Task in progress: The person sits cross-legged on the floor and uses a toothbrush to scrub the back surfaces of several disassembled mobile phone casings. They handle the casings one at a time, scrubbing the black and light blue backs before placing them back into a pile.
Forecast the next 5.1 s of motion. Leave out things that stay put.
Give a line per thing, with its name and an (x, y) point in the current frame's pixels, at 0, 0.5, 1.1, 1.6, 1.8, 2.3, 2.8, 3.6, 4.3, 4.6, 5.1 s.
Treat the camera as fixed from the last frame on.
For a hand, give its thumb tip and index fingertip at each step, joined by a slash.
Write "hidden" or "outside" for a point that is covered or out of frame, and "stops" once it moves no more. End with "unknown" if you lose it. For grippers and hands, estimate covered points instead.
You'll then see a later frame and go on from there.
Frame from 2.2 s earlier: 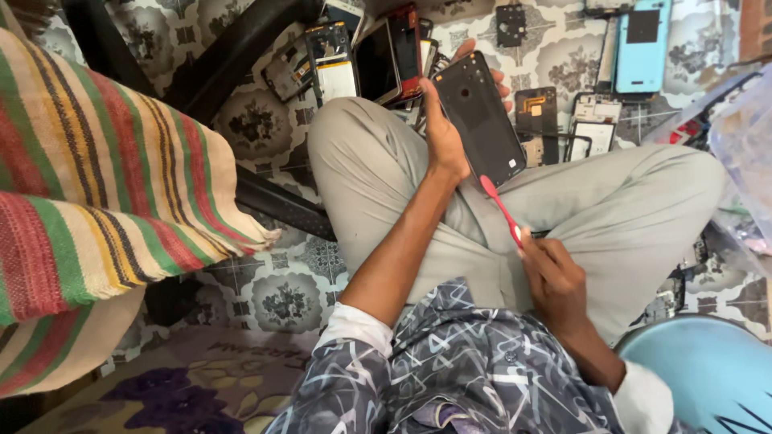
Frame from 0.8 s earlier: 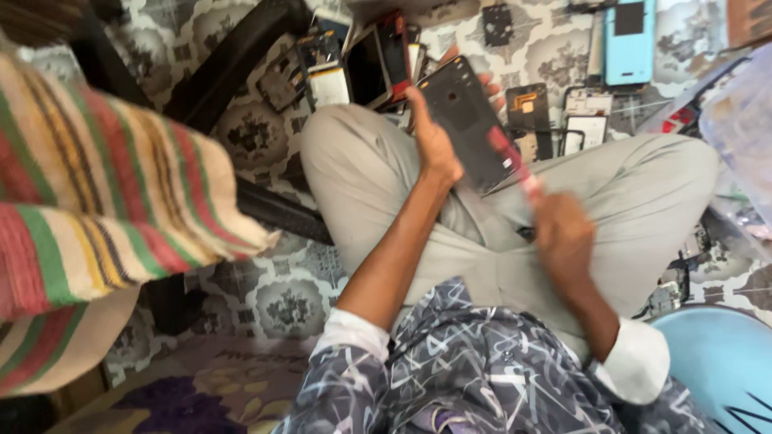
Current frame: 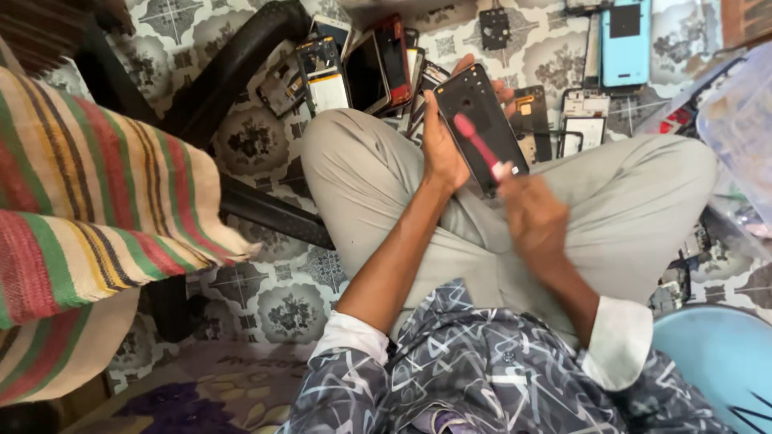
red toothbrush: (485, 152) (473, 140) (527, 113) (557, 117) (555, 117) (542, 119) (516, 123) (487, 191) (503, 209) (514, 200) (514, 152)
black phone back casing: (481, 128) (483, 129) (497, 160) (500, 162) (494, 162) (504, 170) (494, 154) (481, 133) (465, 121) (460, 125) (476, 129)
left hand: (423, 92)/(477, 68) (432, 93)/(482, 62) (454, 88)/(531, 91) (463, 91)/(542, 103) (456, 90)/(538, 102) (472, 94)/(547, 110) (452, 87)/(528, 89) (430, 88)/(483, 59) (416, 87)/(456, 47) (405, 90)/(447, 50) (424, 91)/(469, 59)
right hand: (507, 189)/(506, 171) (504, 175)/(500, 157) (567, 133)/(570, 122) (591, 136)/(596, 123) (587, 134)/(591, 123) (584, 137)/(589, 121) (545, 150)/(549, 135) (499, 219)/(500, 202) (523, 242)/(524, 225) (529, 234)/(526, 224) (529, 186)/(530, 171)

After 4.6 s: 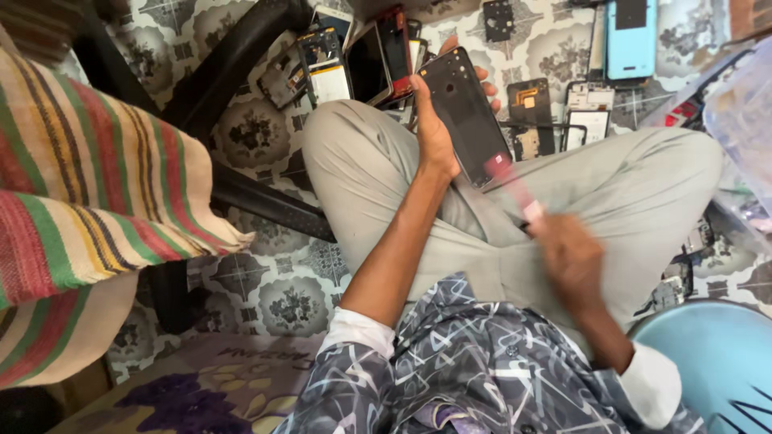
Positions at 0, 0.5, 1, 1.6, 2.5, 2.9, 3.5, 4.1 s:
red toothbrush: (520, 194) (521, 144) (509, 112) (516, 129) (507, 208) (519, 164) (489, 157) (599, 119)
black phone back casing: (466, 117) (482, 120) (491, 129) (493, 124) (475, 117) (477, 118) (485, 122) (435, 80)
left hand: (410, 80)/(453, 38) (429, 81)/(476, 49) (439, 85)/(493, 52) (438, 84)/(491, 54) (415, 79)/(462, 36) (419, 84)/(462, 49) (426, 85)/(476, 52) (421, 49)/(411, 38)
right hand: (534, 229)/(532, 218) (535, 179)/(537, 164) (518, 158)/(519, 145) (528, 173)/(530, 154) (534, 234)/(535, 219) (534, 205)/(533, 191) (514, 187)/(518, 174) (588, 163)/(593, 147)

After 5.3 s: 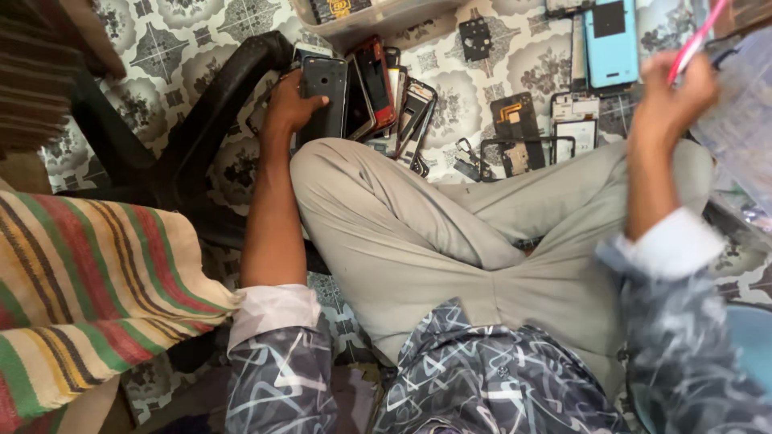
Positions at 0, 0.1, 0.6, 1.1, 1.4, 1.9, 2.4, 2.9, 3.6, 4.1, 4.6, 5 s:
red toothbrush: (697, 39) (682, 21) (650, 26) (662, 23) (650, 23) (617, 30) (576, 64) (579, 90) (524, 188) (493, 202) (483, 206) (507, 183)
black phone back casing: (323, 99) (326, 100) (327, 101) (323, 100) (321, 100) (307, 104) stops
light blue phone back casing: (610, 39) (610, 39) (612, 39) (618, 33) (616, 33) (605, 39) (607, 37) (586, 35) (464, 129) (449, 127) (448, 124) (462, 125)
dark phone screen panel: hidden hidden hidden hidden (586, 56) (576, 69) (577, 59) (596, 64) stops
left hand: (325, 98)/(310, 74) (326, 97)/(313, 80) (323, 90)/(307, 83) (316, 81)/(297, 71) (308, 72)/(286, 60) (371, 67)/(353, 43) (390, 75)/(376, 53) (434, 92)/(443, 75) (415, 109)/(485, 88) (397, 117)/(466, 78) (397, 118)/(463, 82) (413, 113)/(483, 100)
right hand: (649, 70)/(656, 63) (650, 49)/(659, 38) (636, 59)/(659, 52) (653, 57)/(661, 54) (641, 57)/(650, 50) (608, 71)/(619, 55) (594, 77)/(593, 73) (591, 102)/(599, 105) (528, 223)/(530, 188) (513, 236)/(510, 210) (510, 235)/(504, 220) (522, 220)/(516, 193)

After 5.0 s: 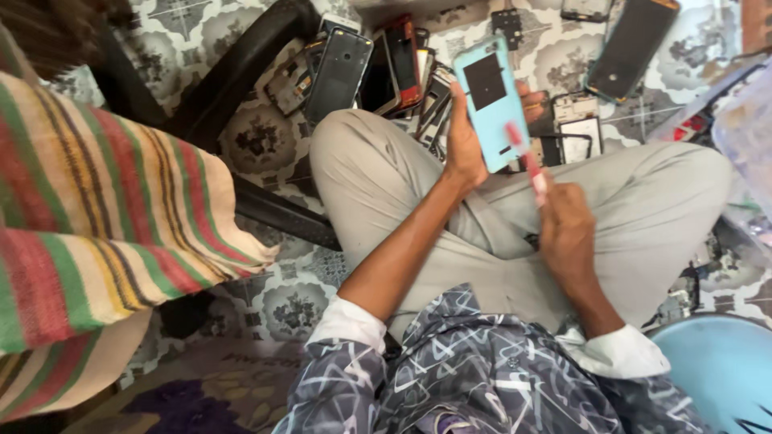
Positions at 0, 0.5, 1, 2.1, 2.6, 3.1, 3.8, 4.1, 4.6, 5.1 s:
red toothbrush: (530, 164) (523, 165) (501, 153) (537, 110) (578, 112) (569, 118) (566, 118) (551, 118) (508, 162) (511, 166)
light blue phone back casing: (492, 104) (498, 114) (498, 118) (499, 128) (508, 140) (518, 156) (516, 155) (511, 144) (502, 136) (503, 132)
left hand: (446, 88)/(514, 81) (461, 84)/(500, 49) (451, 86)/(500, 53) (456, 85)/(506, 60) (481, 85)/(539, 93) (501, 93)/(556, 99) (503, 96)/(556, 107) (486, 88)/(541, 85) (455, 86)/(526, 71) (446, 85)/(524, 69)
right hand: (541, 201)/(537, 174) (545, 202)/(541, 182) (533, 191)/(531, 186) (558, 147)/(562, 146) (610, 135)/(616, 124) (614, 137)/(621, 125) (607, 138)/(615, 127) (579, 154)/(583, 150) (532, 194)/(533, 190) (536, 202)/(530, 181)

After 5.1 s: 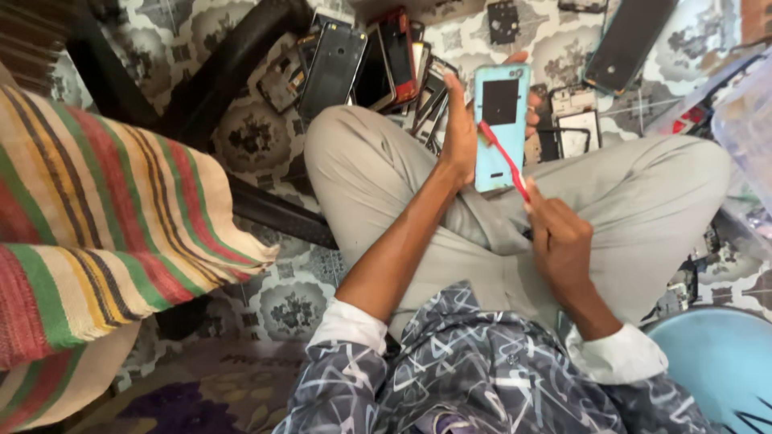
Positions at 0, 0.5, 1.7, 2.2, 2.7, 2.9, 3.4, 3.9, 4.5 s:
red toothbrush: (509, 162) (499, 189) (530, 170) (520, 177) (496, 169) (498, 159) (524, 127) (516, 118) (550, 103)
light blue phone back casing: (501, 127) (492, 119) (475, 107) (473, 108) (483, 111) (488, 106) (500, 116) (504, 120) (504, 126)
left hand: (443, 79)/(523, 63) (431, 78)/(509, 51) (424, 72)/(477, 32) (421, 75)/(472, 32) (435, 78)/(486, 41) (437, 76)/(487, 39) (448, 80)/(502, 50) (454, 80)/(517, 68) (470, 76)/(533, 84)
right hand: (534, 198)/(528, 176) (517, 222)/(517, 199) (540, 220)/(535, 222) (533, 219)/(531, 208) (525, 203)/(526, 199) (536, 190)/(536, 204) (545, 164)/(546, 149) (535, 157)/(536, 138) (580, 139)/(579, 123)

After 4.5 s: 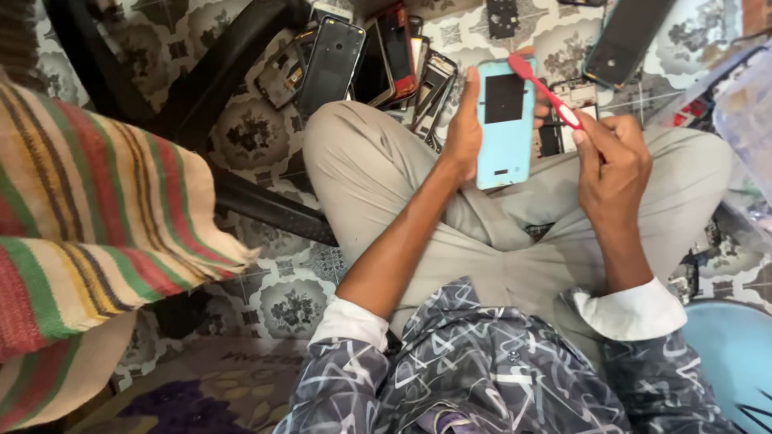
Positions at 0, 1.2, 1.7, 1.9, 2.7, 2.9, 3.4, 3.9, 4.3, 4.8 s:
red toothbrush: (551, 98) (583, 116) (591, 114) (563, 113) (499, 153) (505, 109) (508, 113) (503, 131) (502, 200) (533, 167)
light blue phone back casing: (504, 122) (513, 150) (505, 136) (511, 141) (498, 117) (502, 121) (504, 124) (497, 120) (483, 105) (470, 106)
left hand: (470, 70)/(534, 79) (497, 85)/(551, 125) (486, 81)/(544, 121) (487, 81)/(545, 119) (457, 67)/(513, 44) (457, 71)/(517, 48) (441, 75)/(521, 48) (431, 77)/(509, 42) (427, 66)/(489, 30) (419, 72)/(467, 31)
right hand: (581, 134)/(580, 118) (625, 139)/(639, 127) (627, 142)/(637, 131) (600, 136)/(607, 135) (523, 190)/(523, 174) (527, 161)/(528, 147) (529, 162)/(531, 151) (525, 178)/(526, 165) (524, 228)/(525, 215) (545, 216)/(543, 215)

